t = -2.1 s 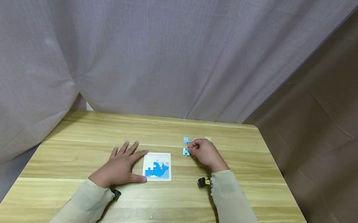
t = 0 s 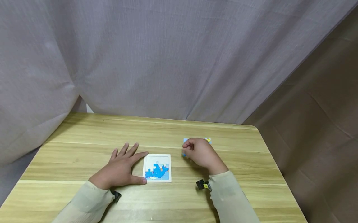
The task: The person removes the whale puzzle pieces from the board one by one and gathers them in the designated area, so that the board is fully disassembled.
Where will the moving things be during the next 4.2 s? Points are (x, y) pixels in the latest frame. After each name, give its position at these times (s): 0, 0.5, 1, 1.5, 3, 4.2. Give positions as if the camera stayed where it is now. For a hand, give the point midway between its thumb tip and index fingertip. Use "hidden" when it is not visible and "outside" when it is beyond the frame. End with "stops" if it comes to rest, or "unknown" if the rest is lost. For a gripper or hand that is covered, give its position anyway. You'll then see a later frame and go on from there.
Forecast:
right hand: (189, 149) (174, 156) (165, 164) (162, 165) (162, 166) (165, 163)

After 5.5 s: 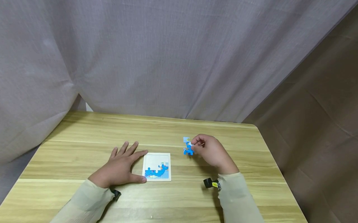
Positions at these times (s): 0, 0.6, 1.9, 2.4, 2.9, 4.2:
blue whale-body puzzle piece: (190, 147) (198, 149) (199, 152) (199, 151) (199, 152) hidden
right hand: (198, 146) (205, 145) (206, 149) (206, 149) (206, 149) (194, 149)

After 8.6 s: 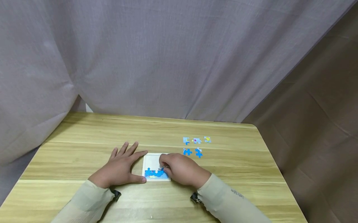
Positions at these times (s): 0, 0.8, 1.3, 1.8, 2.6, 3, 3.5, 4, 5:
blue and white whale-tail puzzle piece: (162, 168) (179, 158) (197, 150) (207, 149) (210, 151) (210, 152) (209, 152) (210, 152) hidden
right hand: (170, 167) (186, 157) (202, 149) (213, 147) (216, 149) (216, 150) (216, 150) (216, 150) (193, 155)

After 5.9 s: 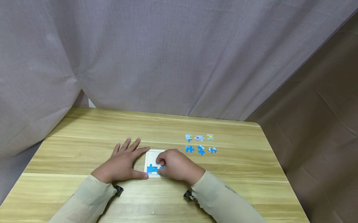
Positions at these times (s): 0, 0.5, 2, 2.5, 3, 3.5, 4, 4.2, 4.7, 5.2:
blue whale-and-water corner puzzle piece: (150, 170) (150, 170) (149, 170) (150, 171) (150, 171) (154, 171) (159, 169) (164, 165) (176, 156) (186, 152)
right hand: (164, 167) (157, 167) (157, 167) (159, 169) (160, 169) (161, 166) (166, 164) (171, 161) (184, 154) (194, 150)

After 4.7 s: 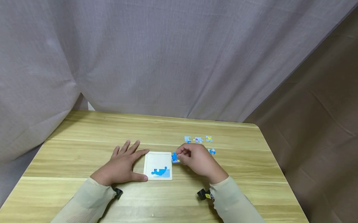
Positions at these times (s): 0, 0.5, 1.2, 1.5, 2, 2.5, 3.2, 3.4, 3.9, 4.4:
blue whale-and-water corner puzzle piece: (176, 158) (185, 154) (190, 159) (189, 161) (189, 161) (189, 161) (189, 161) (189, 160) (188, 162) hidden
right hand: (183, 156) (193, 152) (198, 156) (197, 158) (196, 160) (196, 160) (197, 160) (196, 160) (193, 158) (181, 163)

